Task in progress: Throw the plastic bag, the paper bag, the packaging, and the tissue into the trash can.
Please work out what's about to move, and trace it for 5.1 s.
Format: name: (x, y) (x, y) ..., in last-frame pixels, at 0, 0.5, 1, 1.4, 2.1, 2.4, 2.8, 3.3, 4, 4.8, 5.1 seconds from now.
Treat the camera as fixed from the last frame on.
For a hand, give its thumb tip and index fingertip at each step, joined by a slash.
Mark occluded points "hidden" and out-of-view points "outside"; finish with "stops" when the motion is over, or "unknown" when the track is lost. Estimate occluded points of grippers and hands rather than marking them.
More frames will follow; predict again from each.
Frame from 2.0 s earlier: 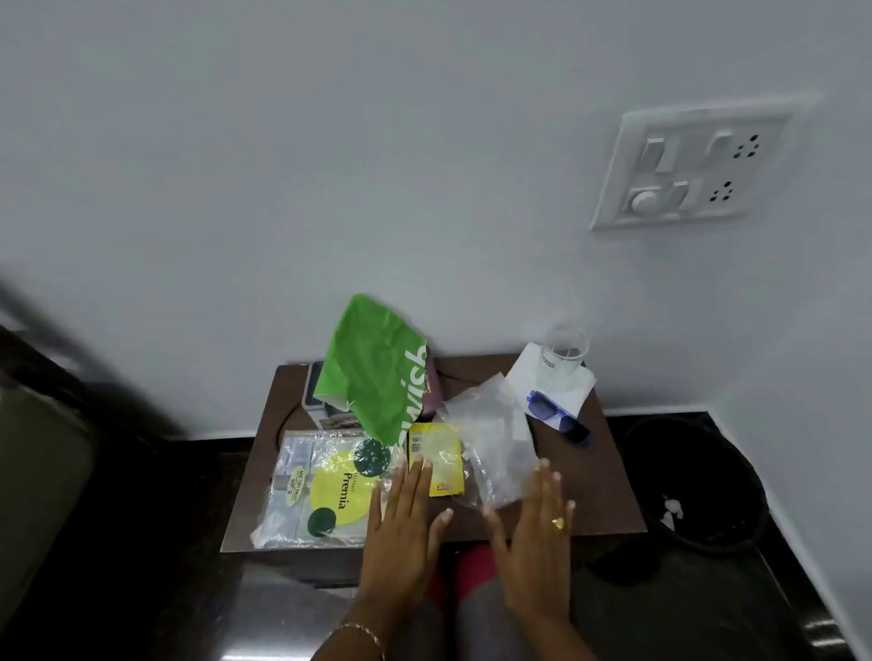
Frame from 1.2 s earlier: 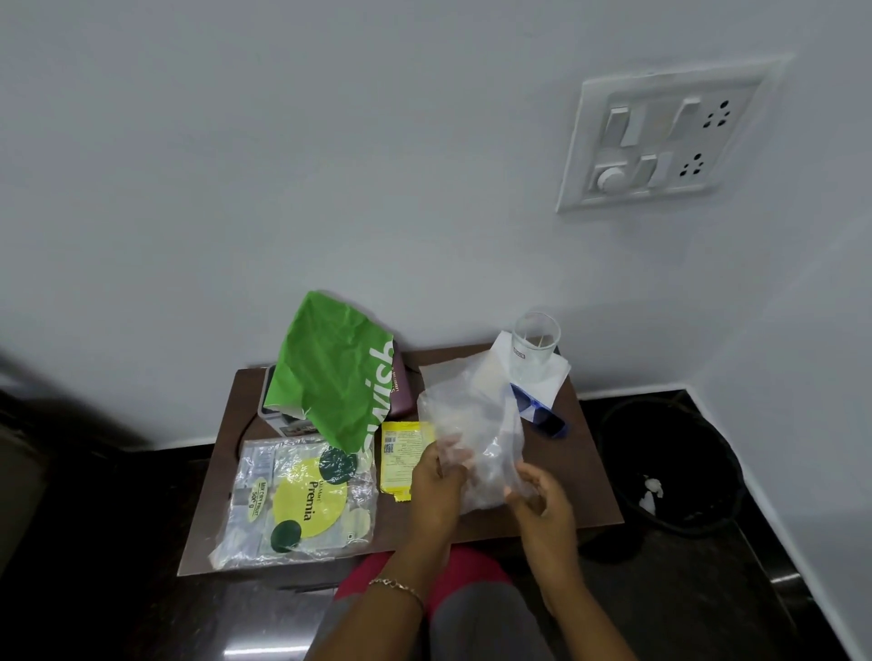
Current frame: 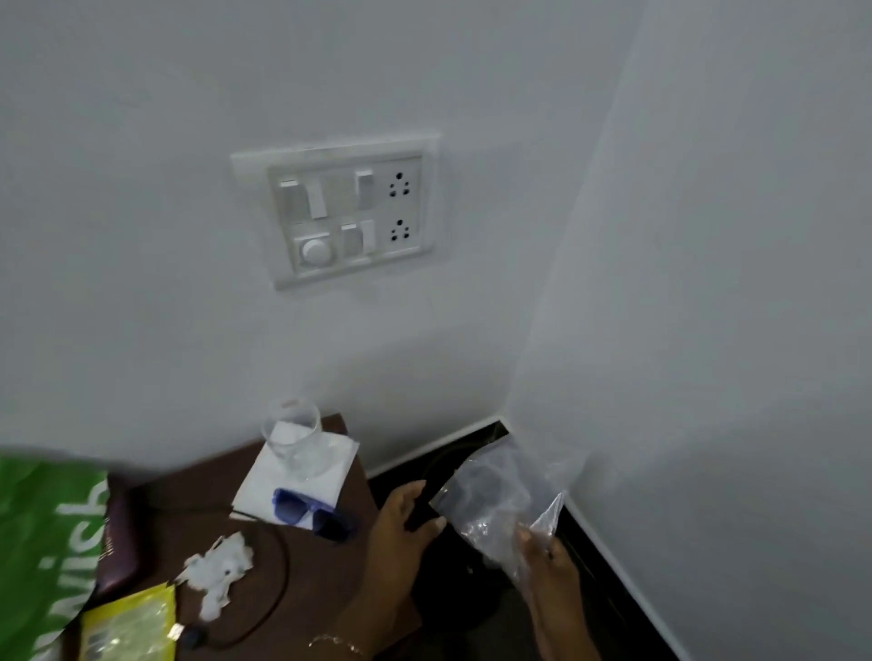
clear plastic bag: (507, 499) (479, 519) (479, 519) (479, 519) (479, 519) hidden hidden hidden hidden hidden hidden
green paper bag: (46, 545) (46, 545) (46, 545) (32, 542) (163, 548) (397, 516) (494, 490) (430, 544) stops
clear Premia packaging with green and yellow circles: outside outside outside outside outside outside outside outside outside (295, 586) (457, 521)
left hand: (447, 526)/(431, 492) (367, 629)/(364, 594) outside outside outside (328, 606)/(312, 563) (444, 534)/(410, 501) outside/(240, 657) outside outside (353, 543)/(353, 526)
right hand: (512, 536)/(509, 536) (493, 630)/(486, 638) (325, 581)/(324, 570) (4, 638)/outside (156, 656)/(222, 603) (443, 606)/(467, 572) (521, 557)/(544, 538) (490, 611)/(508, 602) outside (350, 647)/(350, 634) (502, 567)/(512, 570)

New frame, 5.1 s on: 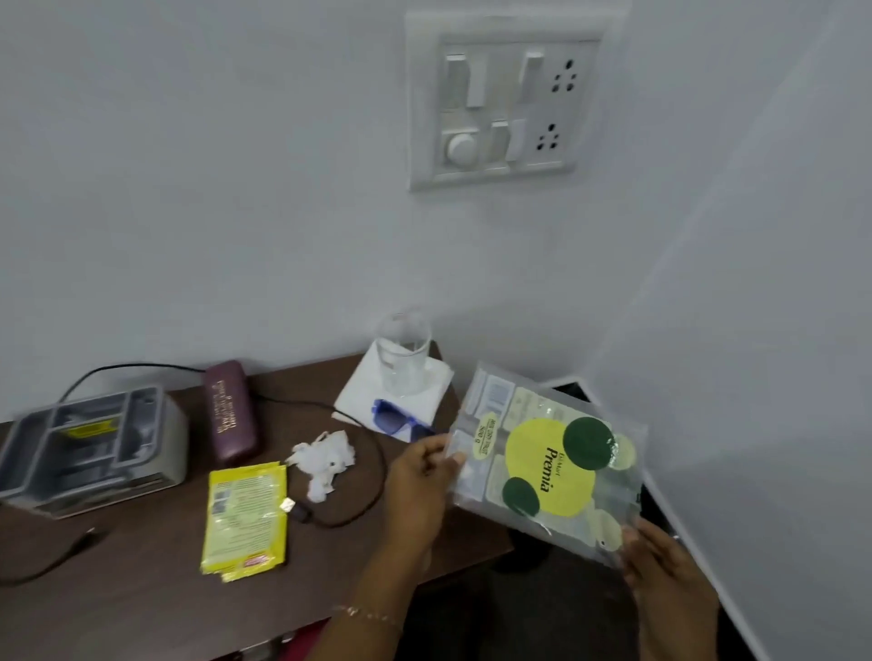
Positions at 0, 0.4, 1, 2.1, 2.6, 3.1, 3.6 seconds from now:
clear Premia packaging with green and yellow circles: (545, 463) (576, 475) (581, 486) stops
small yellow packet: (247, 518) (247, 518) (247, 518) (420, 497) (557, 456) (541, 442) (541, 442)
left hand: (460, 457)/(460, 441) (463, 481)/(455, 455) (178, 544)/(155, 523) (391, 522)/(386, 509) (466, 506)/(468, 492) (337, 533)/(337, 515) (294, 470)/(293, 421)
right hand: (622, 508)/(622, 516) (614, 536)/(617, 535) (487, 510)/(488, 501) (455, 535)/(460, 528) (571, 491)/(568, 487) (544, 497)/(545, 493) (329, 473)/(337, 421)

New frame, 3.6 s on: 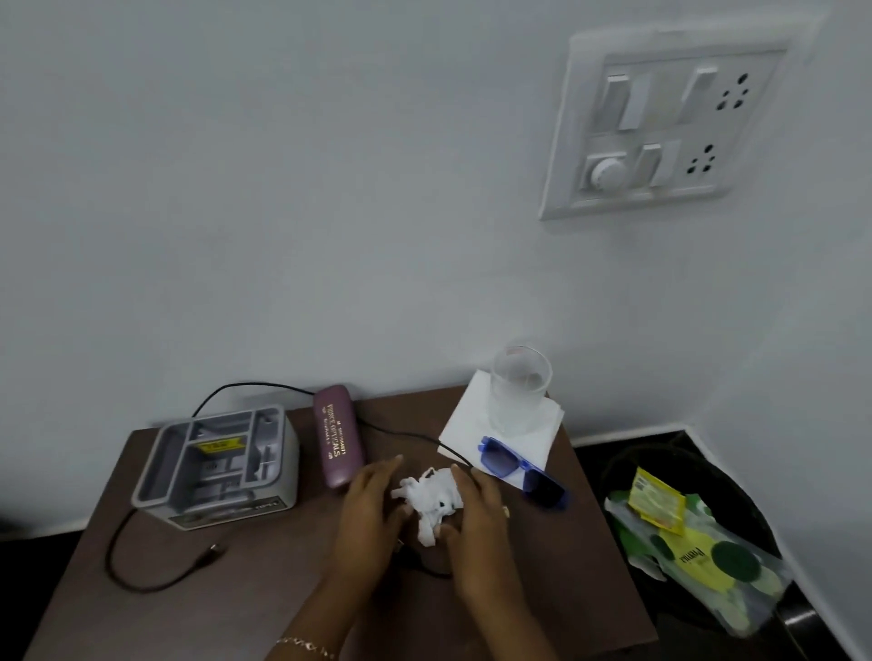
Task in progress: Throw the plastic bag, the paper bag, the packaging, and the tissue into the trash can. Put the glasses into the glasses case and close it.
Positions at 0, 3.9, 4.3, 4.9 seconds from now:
crumpled white tissue: (431, 500) hidden hidden (701, 571)
maroon glasses case: (338, 435) hidden (381, 486) (302, 640)

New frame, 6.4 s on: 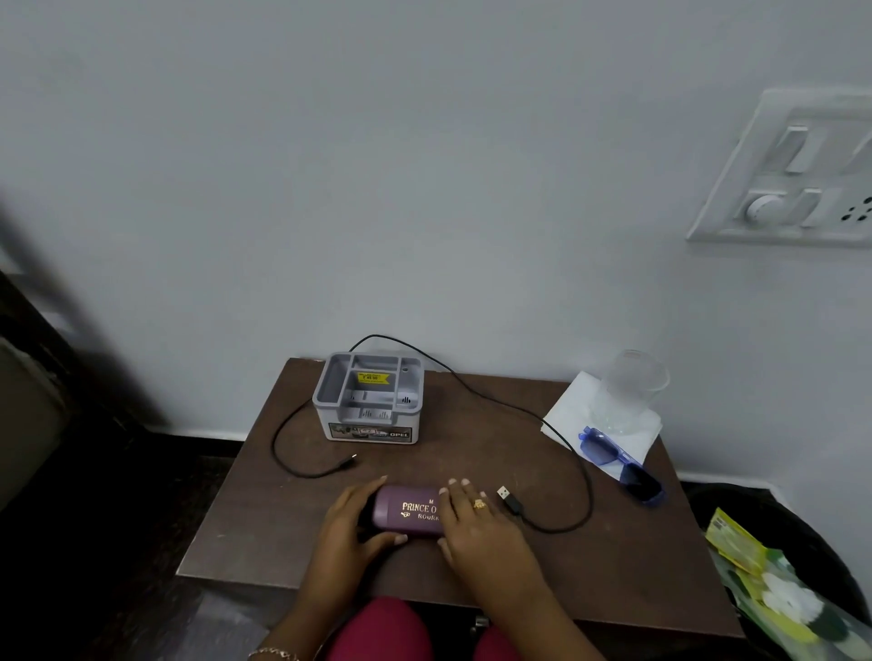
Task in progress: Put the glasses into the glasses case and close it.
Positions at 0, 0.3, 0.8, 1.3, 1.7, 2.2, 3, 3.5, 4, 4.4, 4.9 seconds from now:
maroon glasses case: (425, 511) (428, 507) (423, 510) (425, 490) (426, 492) (435, 485) stops
blue sunglasses: (621, 465) (621, 465) (621, 465) (621, 465) (621, 465) (621, 465) (625, 466) (521, 449) (433, 501) (428, 507) (428, 513)
left hand: (410, 543)/(399, 478) (407, 540)/(391, 479) (401, 549)/(385, 467) (410, 528)/(362, 449) (408, 526)/(359, 449) (398, 491)/(368, 445) (581, 451)/(577, 423) (470, 423)/(473, 418) (386, 489)/(389, 484) (384, 494)/(377, 478) (376, 497)/(375, 459)
right hand: (444, 573)/(445, 521) (468, 502)/(467, 506) (456, 503)/(473, 503) (447, 515)/(475, 471) (463, 507)/(481, 462) (560, 483)/(567, 464) (655, 501)/(666, 482) (571, 466)/(571, 454) (489, 495)/(480, 486) (488, 508)/(469, 503) (488, 516)/(491, 464)

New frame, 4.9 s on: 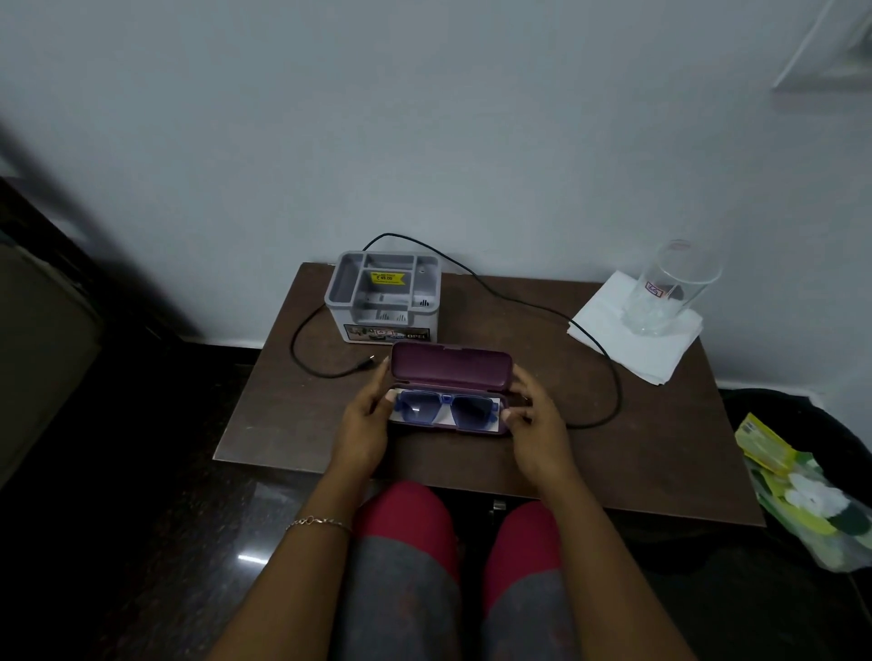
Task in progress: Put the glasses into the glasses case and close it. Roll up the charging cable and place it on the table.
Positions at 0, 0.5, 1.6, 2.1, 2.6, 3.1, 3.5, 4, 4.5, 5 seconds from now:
maroon glasses case: (450, 386) (446, 403) (444, 400) (509, 350) (508, 325) (508, 313) (490, 313) stops
clear drinking glass: (670, 288) (670, 288) (670, 288) (670, 288) (670, 288) (670, 288) (670, 288) (670, 288) (678, 280) (554, 302)
left hand: (394, 394)/(393, 360) (385, 395)/(396, 376) (403, 393)/(392, 371) (482, 366)/(451, 329) (492, 345)/(449, 303) (494, 353)/(442, 299) (477, 406)/(436, 345) (572, 352)/(552, 299) (633, 323)/(639, 277) (529, 358)/(530, 305)
right hand: (508, 414)/(512, 364) (507, 414)/(507, 398) (490, 411)/(501, 387) (548, 365)/(570, 342) (545, 336)/(564, 318) (536, 333)/(561, 313) (527, 369)/(551, 340) (648, 346)/(689, 333) (654, 291)/(697, 272) (546, 330)/(565, 282)

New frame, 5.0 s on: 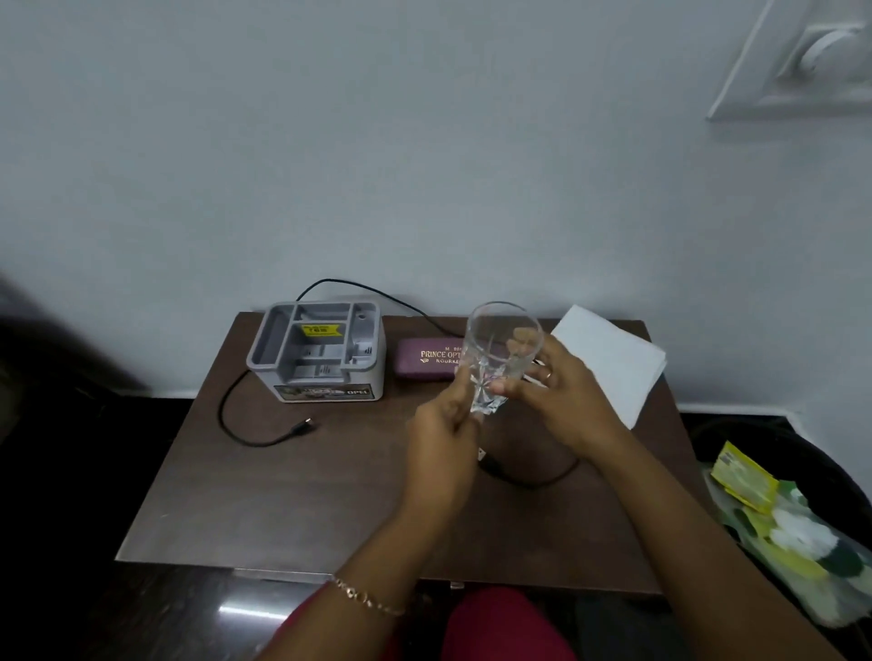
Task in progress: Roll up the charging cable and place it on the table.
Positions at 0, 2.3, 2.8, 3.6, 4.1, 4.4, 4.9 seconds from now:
clear drinking glass: (499, 354) (430, 441) stops
black charging cable: (443, 330) (377, 150) (343, 190) (271, 274) (373, 204) (290, 250) (406, 197)
left hand: (474, 420)/(473, 359) outside unknown
right hand: (491, 387)/(508, 332) (686, 207)/(676, 195) unknown

